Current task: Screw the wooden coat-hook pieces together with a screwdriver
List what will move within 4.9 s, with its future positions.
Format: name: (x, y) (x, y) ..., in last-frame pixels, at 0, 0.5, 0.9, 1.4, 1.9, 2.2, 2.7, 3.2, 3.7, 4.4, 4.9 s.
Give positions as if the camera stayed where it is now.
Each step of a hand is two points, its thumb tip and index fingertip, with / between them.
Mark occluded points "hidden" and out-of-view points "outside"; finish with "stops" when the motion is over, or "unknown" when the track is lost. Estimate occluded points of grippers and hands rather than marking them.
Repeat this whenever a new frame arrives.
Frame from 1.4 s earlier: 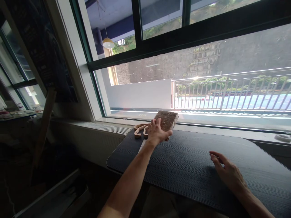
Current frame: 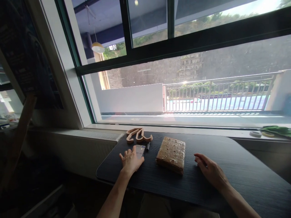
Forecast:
brown perforated cardboard block: (171, 154) (171, 154) (171, 154) (171, 154) (171, 154) (171, 154) (182, 166) (180, 174) (173, 162) stops
curved wooden coat hook: (144, 137) (144, 137) (147, 137) (170, 143) (183, 148) (184, 152) (202, 153) (197, 154) (200, 157) stops
left hand: (142, 156)/(135, 146) (141, 146)/(136, 137) (146, 139)/(148, 140) (168, 149)/(170, 146) (176, 154)/(179, 150) (168, 142)/(166, 135) (167, 152)/(163, 154) (161, 168)/(158, 162) (156, 165)/(152, 152) (159, 165)/(157, 155) (161, 169)/(157, 154)
right hand: (197, 159)/(194, 155) (196, 159)/(194, 156) (197, 159)/(194, 156) (198, 154)/(196, 149) (184, 153)/(182, 151) (183, 164)/(182, 158) (198, 162)/(198, 156) (198, 160)/(198, 160) (199, 160)/(195, 155) (202, 160)/(198, 154) (198, 162)/(198, 160)

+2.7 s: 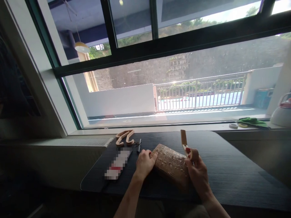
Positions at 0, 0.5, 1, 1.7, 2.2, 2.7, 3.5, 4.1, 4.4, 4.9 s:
brown perforated cardboard block: (171, 165) (169, 173) (162, 161) (163, 160) (163, 160) (159, 161) (161, 165) (162, 165) (166, 168) (164, 168)
curved wooden coat hook: (188, 150) (183, 151) (186, 153) (187, 152) (188, 153) (184, 156) (179, 160) (178, 156) (182, 153) (166, 152)
left hand: (156, 153)/(153, 155) (150, 170)/(147, 164) (144, 167)/(141, 154) (148, 167)/(146, 157) (150, 170)/(146, 155) (146, 173)/(138, 153) (145, 169)/(145, 157) (151, 167)/(150, 157) (158, 182)/(152, 167) (163, 160)/(162, 151)
right hand: (185, 159)/(185, 153) (184, 157)/(185, 156) (185, 156)/(182, 152) (188, 156)/(185, 151) (185, 159)/(185, 157) (180, 162)/(182, 159) (186, 161)/(185, 160) (177, 166)/(176, 160) (179, 162)/(178, 156) (164, 165)/(162, 167)

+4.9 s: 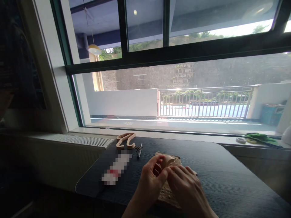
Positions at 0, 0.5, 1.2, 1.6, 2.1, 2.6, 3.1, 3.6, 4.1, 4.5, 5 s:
curved wooden coat hook: (171, 162) (166, 177) (171, 179) (173, 186) (170, 149) (170, 147) (169, 151) (170, 156) (170, 155) (168, 152) (166, 153)
left hand: (169, 170)/(167, 159) (153, 166)/(153, 158) (156, 174)/(157, 164) (159, 189)/(157, 164) (161, 157)/(160, 143) (157, 151)/(155, 144) (156, 152)/(156, 145) (156, 157)/(157, 149) stops
right hand: (169, 176)/(166, 178) (186, 186)/(182, 175) (189, 178)/(187, 166) (189, 180)/(187, 169) (181, 144)/(180, 141) (180, 146)/(181, 143) (180, 152)/(180, 149) (180, 158)/(180, 157) (179, 156)/(179, 158) (175, 144)/(171, 142) (141, 148)/(140, 149)

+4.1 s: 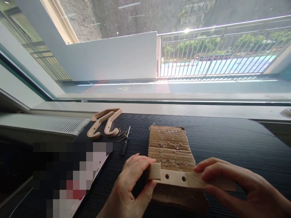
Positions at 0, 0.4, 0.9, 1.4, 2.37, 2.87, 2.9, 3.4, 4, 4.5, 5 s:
curved wooden coat hook: (182, 179) (179, 181) (173, 186) (170, 186) (172, 184) (172, 181) (172, 182) (173, 180) (179, 180) (172, 159) (172, 160)
small black-handled screwdriver: (124, 144) (124, 144) (123, 149) (123, 122) (128, 126) (183, 172) (183, 173) (186, 173) (202, 168) (233, 149) (232, 151)
small metal screw: hidden hidden hidden hidden hidden (165, 175) (166, 174) (172, 171) (181, 164) (196, 145) (199, 149)
left hand: (152, 180)/(156, 163) (150, 182)/(153, 163) (146, 184)/(152, 165) (148, 183)/(151, 163) (146, 181)/(151, 163) (149, 181)/(153, 163) (149, 181)/(153, 164) (149, 182)/(155, 163) (146, 181)/(155, 163) (149, 171)/(146, 154) (150, 171)/(147, 153)
right hand: (205, 186)/(204, 184) (202, 166)/(190, 153) (122, 146)/(120, 149) (120, 128)/(115, 125) (126, 133)/(124, 132) (180, 175)/(172, 187) (181, 174)/(173, 186) (187, 173)/(173, 179) (194, 167)/(178, 168) (211, 154)/(201, 145) (215, 156)/(201, 147)

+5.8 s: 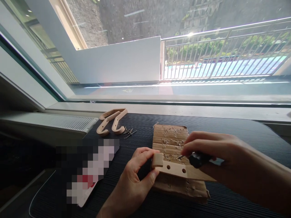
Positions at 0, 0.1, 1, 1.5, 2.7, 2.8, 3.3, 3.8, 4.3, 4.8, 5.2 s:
curved wooden coat hook: (181, 170) (180, 175) (171, 166) (166, 165) (154, 169) (161, 167) (170, 172) (164, 175) (152, 171) (151, 173) (149, 171)
small black-handled screwdriver: (194, 165) (190, 167) (179, 160) (178, 162) (164, 174) (170, 163) (185, 157) (173, 171) (163, 178) (162, 175) (160, 174)
small metal screw: (177, 162) (175, 165) (168, 160) (167, 162) (160, 162) (160, 162) (164, 155) (160, 171) hidden hidden hidden
left hand: (156, 169)/(159, 155) (156, 170)/(160, 155) (154, 168)/(155, 152) (149, 164)/(149, 147) (148, 174)/(152, 161) (147, 170)/(149, 154) (148, 175)/(151, 159) (147, 175)/(150, 158) (148, 178)/(152, 162) (148, 180)/(151, 159) (147, 179)/(152, 162)

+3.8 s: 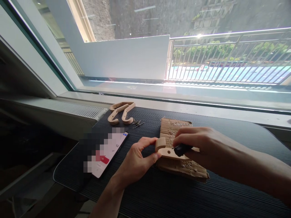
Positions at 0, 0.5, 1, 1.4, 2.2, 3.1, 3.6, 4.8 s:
curved wooden coat hook: (174, 154) (163, 151) (163, 152) (161, 151) (162, 150) (163, 152) (159, 151) (161, 150)
small black-handled screwdriver: (183, 149) (172, 157) (171, 154) (170, 154) hidden (171, 157) (167, 165) (170, 159)
left hand: (160, 153)/(161, 141) (160, 155)/(163, 144) (160, 157)/(162, 142) (160, 156)/(163, 144) (161, 153)/(162, 140) (160, 156)/(163, 145) (159, 157)/(162, 144) (173, 156)/(167, 134)
right hand: (184, 149)/(174, 153) (176, 157)/(172, 160) (174, 153)/(174, 161) (175, 153)/(175, 159) unknown

